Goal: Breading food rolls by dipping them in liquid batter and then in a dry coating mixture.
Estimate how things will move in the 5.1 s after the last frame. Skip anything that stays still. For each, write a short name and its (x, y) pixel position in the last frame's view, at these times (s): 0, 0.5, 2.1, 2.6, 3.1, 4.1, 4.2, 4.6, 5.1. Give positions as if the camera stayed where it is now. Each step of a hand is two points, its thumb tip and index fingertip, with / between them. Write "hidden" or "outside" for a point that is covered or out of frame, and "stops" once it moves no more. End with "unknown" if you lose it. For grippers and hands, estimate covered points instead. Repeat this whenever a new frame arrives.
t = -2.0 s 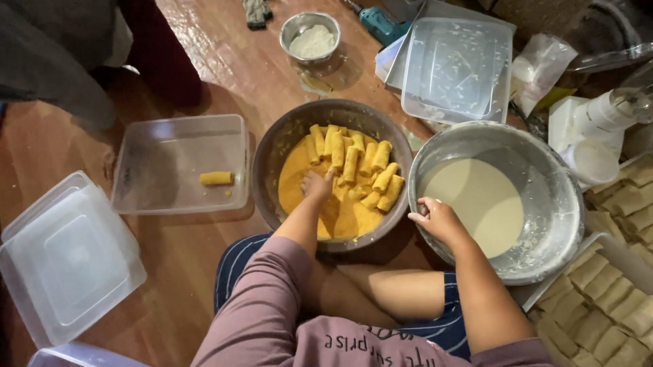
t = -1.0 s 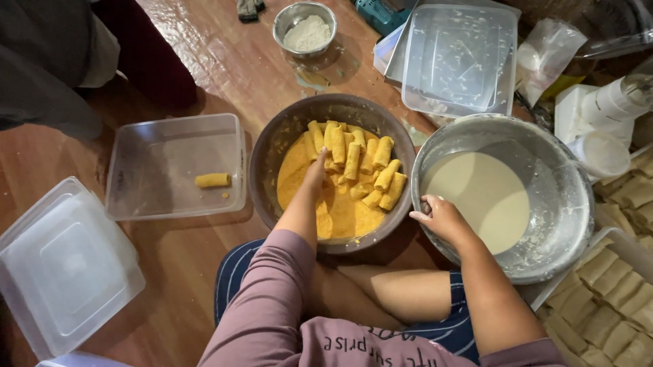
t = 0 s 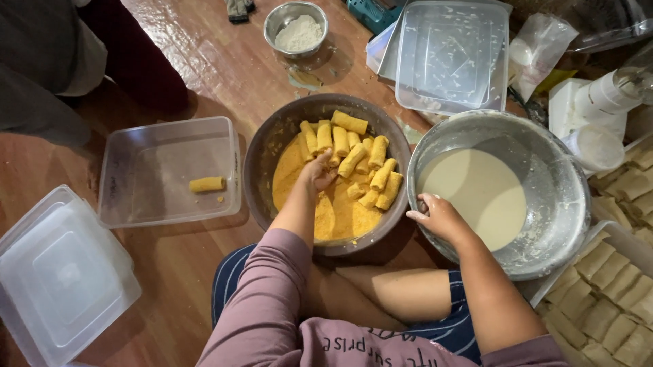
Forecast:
yellow breaded roll: hidden (320, 163) (302, 177) stops
yellow breaded roll: hidden (333, 169) (330, 179) hidden hidden (243, 191) stops
yellow breaded roll: hidden hidden hidden hidden (400, 155) (406, 157) (407, 155) (410, 151) (239, 143)
wrapped food roll: hidden hidden hidden hidden (631, 266) (649, 271) (652, 260) (551, 208) (487, 202)
left hand: (327, 151)/(332, 157) (330, 169)/(322, 168) (341, 187)/(324, 168) (220, 156)/(223, 145) (294, 157)/(283, 158) (406, 173)/(394, 147) (401, 167)/(399, 141) (402, 155)/(395, 155) (246, 158)/(238, 154)
right hand: (409, 215)/(420, 199) (410, 212)/(419, 197) (412, 215)/(418, 201) (495, 205)/(508, 189) (628, 248)/(633, 245) outside outside (553, 209)/(559, 205) (493, 200)/(489, 195)

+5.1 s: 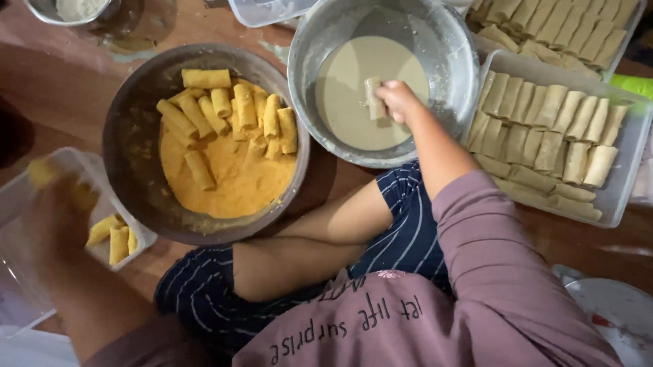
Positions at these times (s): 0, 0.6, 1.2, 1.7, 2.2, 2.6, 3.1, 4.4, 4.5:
yellow breaded roll: (59, 181) (87, 255) stops
wrapped food roll: (374, 99) (380, 81) (273, 183) (259, 170) (254, 184) (257, 176) (67, 234) hidden hidden
wrapped food roll: hidden hidden hidden hidden (494, 114) (390, 98) (368, 108) (284, 182) (264, 188)
left hand: (90, 191)/(79, 190) (242, 152)/(225, 143) (249, 184)/(246, 159) (258, 158)/(249, 164) (268, 172)/(256, 168) (266, 174)/(258, 171) (55, 225)/(66, 226) (272, 171)/(265, 176) (256, 162)/(254, 174)
right hand: (378, 94)/(374, 90) (374, 67)/(378, 64) (277, 169)/(273, 169) (485, 117)/(488, 113) (491, 111)/(497, 106) (396, 99)/(401, 87) (372, 101)/(370, 97) (502, 106)/(511, 102) (501, 127)/(495, 130)

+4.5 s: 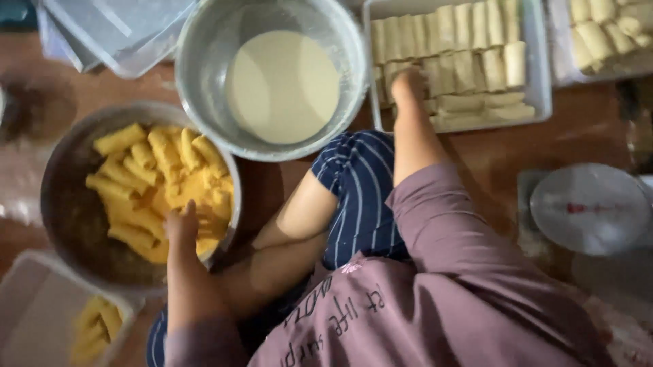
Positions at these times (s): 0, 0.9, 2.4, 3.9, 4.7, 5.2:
wrapped food roll: (207, 224) (99, 213) (46, 322) stops
wrapped food roll: (408, 82) (294, 88) (195, 194) (164, 220) (22, 323) outside
wrapped food roll: hidden hidden hidden (391, 31) (282, 91) (259, 88)
left hand: (192, 201)/(197, 213) (104, 215)/(110, 212) (191, 173)/(196, 186) (178, 210)/(182, 204) (4, 312)/(11, 329) (222, 189)/(219, 184)
right hand: (409, 72)/(406, 76) (302, 85)/(302, 83) (201, 150)/(197, 150) (393, 27)/(389, 21) (282, 87)/(284, 81) (246, 62)/(245, 75)

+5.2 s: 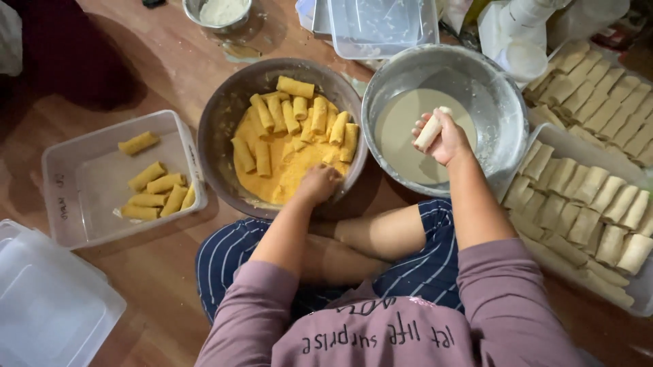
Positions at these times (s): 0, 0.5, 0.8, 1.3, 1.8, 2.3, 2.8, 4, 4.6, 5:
wrapped food roll: (432, 129) (334, 177) (325, 178) (315, 184) (307, 194) (268, 146) (147, 173) (142, 198) stops
wrapped food roll: hidden hidden hidden hidden (558, 220) (454, 126) (434, 128) (314, 169) (328, 181) (323, 183)
left hand: (339, 180)/(337, 174) (319, 160)/(320, 179) (335, 185)/(321, 180) (313, 159)/(305, 161) (327, 194)/(314, 191) (274, 139)/(279, 140) (150, 151)/(155, 154) (318, 177)/(310, 169) (321, 190)/(311, 178) (319, 186)/(314, 188)
right hand: (440, 107)/(428, 114) (350, 159)/(342, 152) (510, 131)/(514, 119) (572, 212)/(567, 221) (566, 205)/(560, 210) (456, 129)/(458, 125) (427, 121)/(427, 122) (532, 139)/(544, 133) (544, 172)/(539, 170) (555, 155)/(564, 149)

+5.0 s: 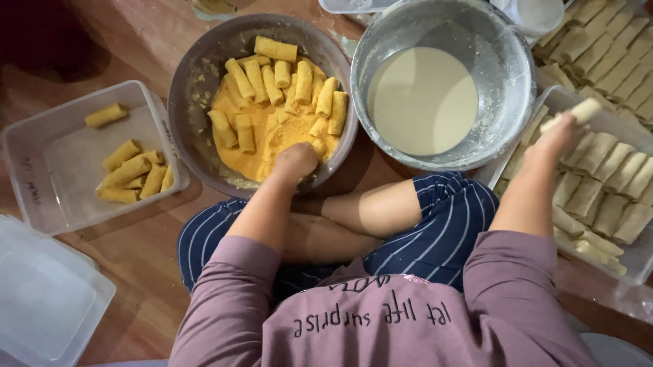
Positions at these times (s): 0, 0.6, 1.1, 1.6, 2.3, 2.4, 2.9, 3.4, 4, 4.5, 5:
wrapped food roll: (310, 153) (158, 130) (108, 133) stops
wrapped food roll: (571, 116) (420, 120) (431, 88) (345, 154) (314, 160) (308, 159) (318, 147) (141, 127) (152, 185) stops
wrapped food roll: hidden hidden hidden hidden (596, 194) (593, 197) (498, 89) (427, 101) (361, 102) (313, 149) (306, 155)
left hand: (311, 155)/(307, 158) (159, 130)/(170, 128) (264, 124)/(256, 114) (310, 139)/(313, 156) (309, 139)/(303, 140) (312, 154)/(312, 145) (316, 156)/(314, 150) (128, 117)/(145, 118) (297, 143)/(291, 144) (317, 159)/(312, 147) (301, 127)/(290, 135)
right hand: (568, 118)/(578, 111) (420, 123)/(422, 110) (428, 70)/(416, 79) (353, 139)/(345, 134) (593, 183)/(612, 183) (588, 191)/(610, 190) (504, 97)/(509, 84) (434, 95)/(429, 93) (360, 120)/(357, 84) (408, 83)/(404, 77) (532, 168)/(538, 164)

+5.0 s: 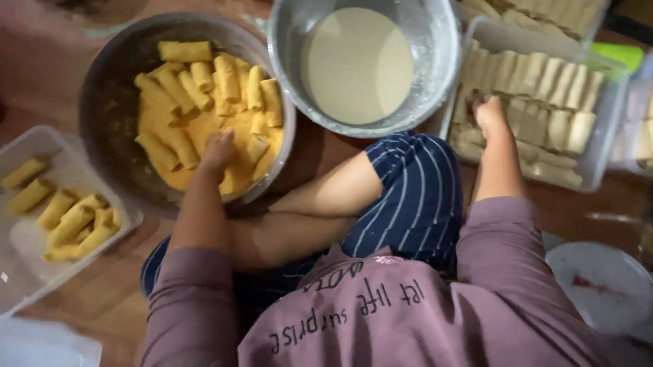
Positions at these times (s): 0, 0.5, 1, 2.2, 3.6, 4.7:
translucent plastic lid: (46, 347) (46, 347) (46, 347) (11, 363) outside outside
wrapped food roll: (250, 156) (250, 162) (118, 141) outside stops
wrapped food roll: hidden (482, 95) (372, 59) (364, 44) (246, 142) (232, 152)
left hand: (233, 130)/(226, 141) (263, 159)/(249, 158) (128, 142)/(137, 138) (95, 337)/(75, 356) (140, 109)/(144, 106) (231, 145)/(237, 145)
right hand: (476, 103)/(480, 97) (479, 84)/(478, 79) (372, 44)/(366, 45) (369, 3)/(358, 30) (484, 71)/(498, 69) (447, 89)/(444, 90)

